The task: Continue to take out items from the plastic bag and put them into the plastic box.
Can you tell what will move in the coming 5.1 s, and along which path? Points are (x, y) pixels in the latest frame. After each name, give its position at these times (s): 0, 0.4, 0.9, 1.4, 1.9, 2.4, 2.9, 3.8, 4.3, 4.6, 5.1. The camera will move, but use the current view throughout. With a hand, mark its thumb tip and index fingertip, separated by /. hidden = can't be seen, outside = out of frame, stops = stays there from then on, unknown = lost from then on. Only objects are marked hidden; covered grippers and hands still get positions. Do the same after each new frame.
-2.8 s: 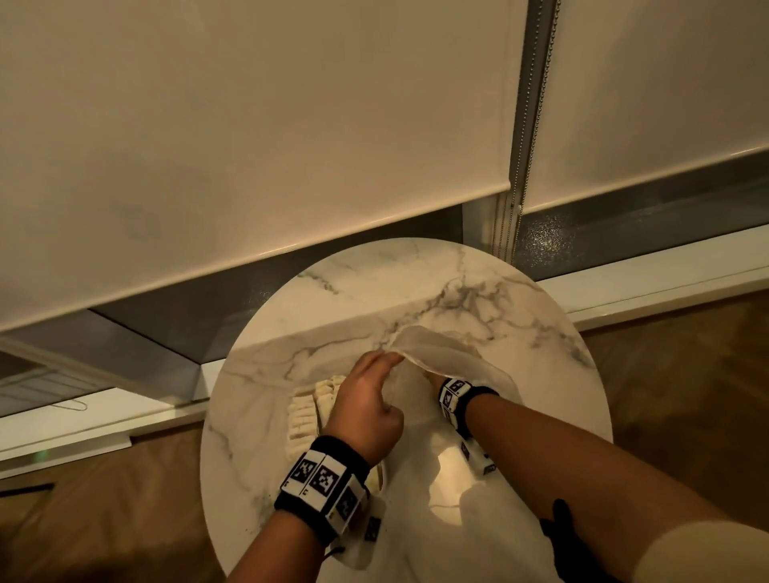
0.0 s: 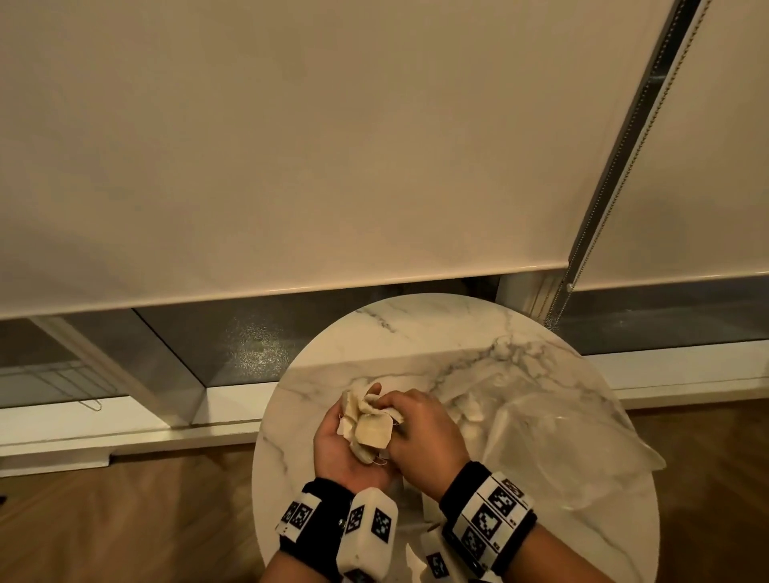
clear plastic bag: (547, 433) (547, 433) (560, 432) (569, 461) stops
bunch of white tea bags: (367, 428) (361, 428) (362, 454) (372, 468) (342, 482) (330, 487) (329, 474) (342, 474) (339, 481) (342, 481) (357, 483)
white tea bag: hidden hidden hidden hidden hidden hidden (390, 469) (400, 479) (402, 492) stops
left hand: (353, 398)/(386, 390) (354, 406)/(381, 400) (359, 428)/(361, 427) (362, 438)/(390, 442) (336, 451)/(360, 448) (326, 459)/(347, 457) (332, 449)/(349, 448) (343, 447)/(364, 446) (338, 455)/(353, 455) (341, 456)/(357, 455) (358, 453)/(359, 460)
right hand: (383, 434)/(372, 411) (346, 458)/(363, 385) (490, 422)/(503, 402) (510, 449)/(516, 444) (404, 488)/(403, 471) (397, 487)/(401, 466) (404, 461)/(404, 460) (402, 473)/(401, 467) (406, 485)/(402, 481) (410, 487)/(403, 485) (422, 460)/(419, 456)

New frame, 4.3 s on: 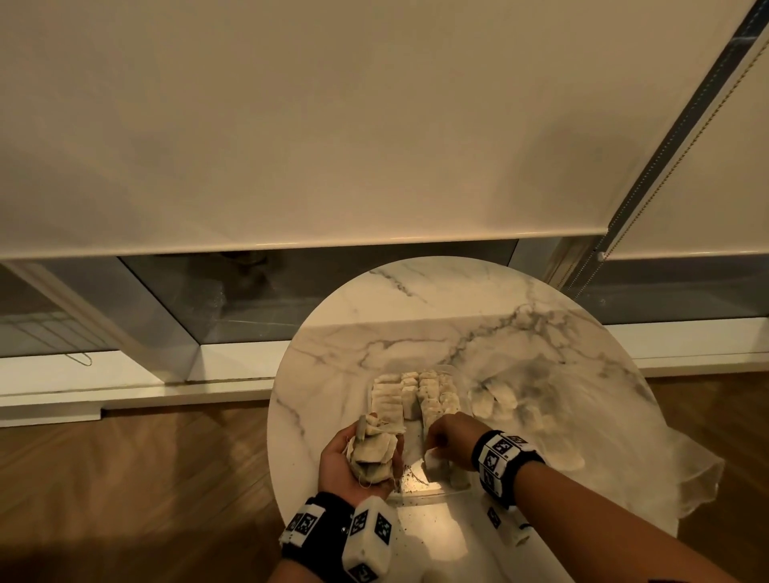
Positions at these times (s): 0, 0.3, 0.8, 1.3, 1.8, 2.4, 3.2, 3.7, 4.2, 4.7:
bunch of white tea bags: (374, 451) (377, 450) (393, 453) (420, 449) (423, 444) (417, 443) (410, 444) (408, 446) (398, 456) (388, 459)
white tea bag: hidden hidden hidden (436, 423) (448, 403) (445, 392) (447, 385) (455, 388) (447, 388) (439, 404)
left hand: (371, 424)/(389, 424) (374, 425)/(392, 424) (394, 423)/(391, 429) (415, 420)/(436, 428) (421, 413)/(433, 412) (415, 415)/(435, 414) (411, 412)/(434, 405) (414, 420)/(433, 412) (413, 428)/(427, 428) (396, 434)/(412, 434)
right hand: (433, 452)/(428, 448) (437, 454)/(429, 452) (453, 429)/(448, 425) (443, 439)/(439, 420) (456, 404)/(460, 408) (452, 388)/(452, 380) (446, 387)/(449, 380) (452, 382)/(455, 380) (445, 389)/(453, 385) (439, 405)/(443, 406)

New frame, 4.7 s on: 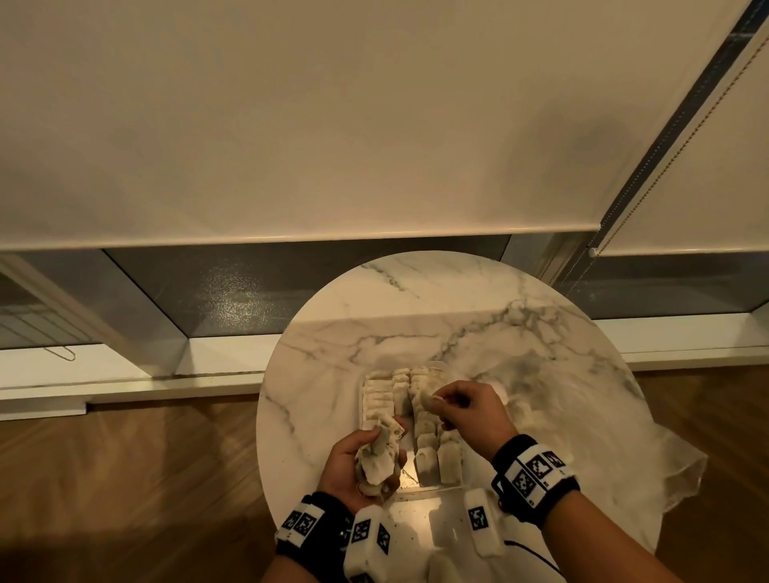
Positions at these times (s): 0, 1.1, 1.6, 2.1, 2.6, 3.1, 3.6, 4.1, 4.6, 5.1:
bunch of white tea bags: (379, 457) (361, 439) (351, 446) (349, 451) (367, 455) (369, 458) (368, 456) (376, 454) (370, 451) (338, 447)
white tea bag: (430, 402) (429, 427) (424, 461) (426, 461) (427, 464) (426, 455) (426, 455) hidden hidden hidden
left hand: (387, 433)/(403, 431) (374, 419)/(382, 411) (353, 425)/(365, 409) (352, 430)/(367, 413) (369, 439)/(386, 429) (371, 441)/(388, 431) (373, 438)/(387, 428) (379, 431)/(398, 424) (380, 432)/(410, 421) (344, 428)/(366, 414)
right hand: (431, 403)/(435, 404) (433, 421)/(436, 422) (430, 468)/(422, 461) (436, 446)/(418, 437) (445, 489)/(438, 486) (418, 480)/(404, 477) (410, 473)/(426, 485) (407, 442)/(400, 420) (405, 429)/(391, 409) (408, 428)/(403, 407)

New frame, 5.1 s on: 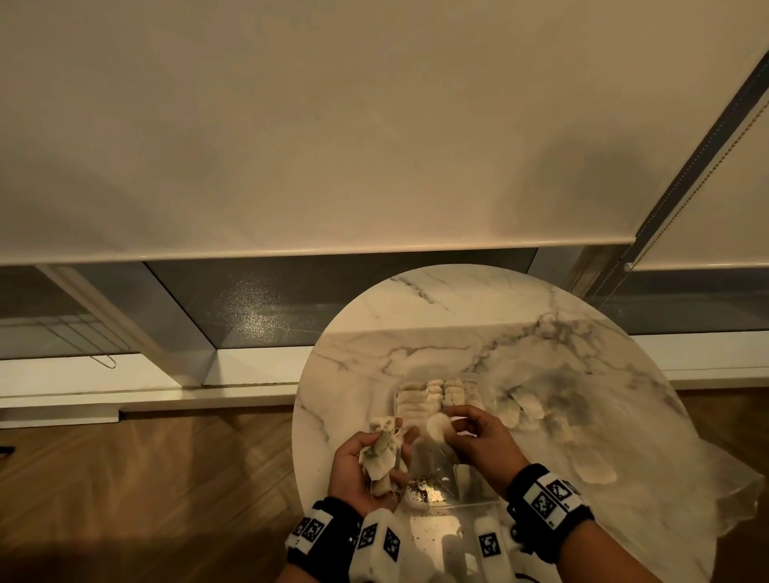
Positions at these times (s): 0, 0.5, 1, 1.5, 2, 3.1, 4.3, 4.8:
bunch of white tea bags: (381, 456) (362, 458) (344, 459) (358, 452) (376, 449) (369, 463) (385, 463) (431, 443)
white tea bag: hidden hidden hidden hidden (381, 432) (441, 419) (441, 432) (441, 432)
left hand: (387, 437)/(407, 423) (366, 439)/(386, 426) (349, 441)/(369, 429) (361, 431)/(380, 419) (377, 423)/(398, 421) (371, 441)/(388, 433) (389, 439)/(406, 434) (431, 419)/(445, 418)
right hand: (447, 439)/(441, 418) (445, 426)/(443, 426) (444, 417)/(439, 415) (421, 406)/(421, 400) (391, 454)/(383, 449) (450, 417)/(448, 415) (473, 424)/(471, 417) (458, 443)/(465, 451)

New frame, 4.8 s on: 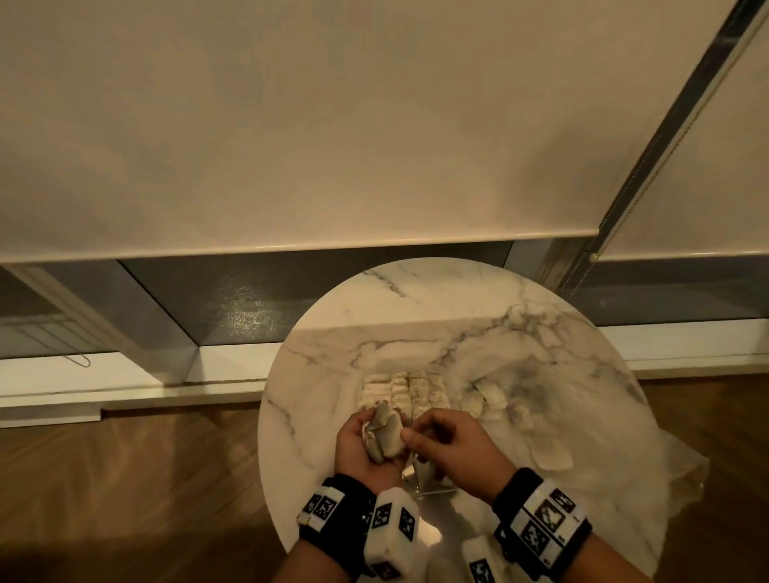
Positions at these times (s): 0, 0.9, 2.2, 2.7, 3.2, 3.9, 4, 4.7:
bunch of white tea bags: (382, 434) (367, 442) (350, 439) (350, 449) (349, 455) (326, 456) (322, 455) (331, 444)
white tea bag: (394, 435) (413, 422) (427, 414) (422, 422) (406, 421) (407, 432) (406, 433) (403, 422)
left hand: (383, 411)/(397, 409) (365, 418)/(386, 411) (350, 417)/(363, 410) (351, 428)/(363, 420) (350, 433)/(364, 427) (328, 432)/(340, 430) (324, 433)/(336, 428) (331, 421)/(344, 417)
right hand: (403, 433)/(411, 441) (409, 418)/(395, 396) (426, 404)/(429, 409) (431, 410)/(434, 414) (424, 421)/(427, 422) (413, 424)/(407, 423) (408, 425)/(404, 424) (406, 409)/(400, 408)

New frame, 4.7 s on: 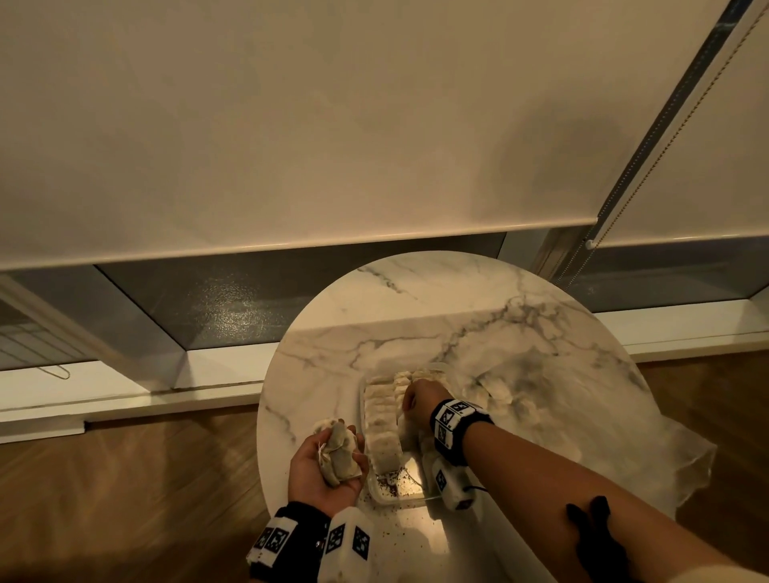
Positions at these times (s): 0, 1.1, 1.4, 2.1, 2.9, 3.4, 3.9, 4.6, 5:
bunch of white tea bags: (338, 453) (413, 456) (424, 465) (422, 456) (403, 463) (388, 463) (383, 464) (358, 468) (345, 469)
white tea bag: hidden (418, 431) (428, 435) (452, 429) (450, 415) (441, 421) (440, 419) (415, 435) (411, 439)
left hand: (336, 428)/(350, 423) (412, 423)/(427, 413) (423, 422)/(443, 413) (416, 422)/(435, 416) (404, 431)/(423, 428) (387, 432)/(408, 432) (380, 433)/(400, 432) (357, 439)/(372, 437) (345, 439)/(358, 439)
right hand: (410, 410)/(404, 409) (421, 426)/(427, 425) (425, 425)/(441, 421) (446, 428)/(460, 424) (456, 415)/(447, 405) (444, 414)/(443, 406) (449, 416)/(449, 408) (426, 435)/(420, 427) (413, 434)/(409, 428)

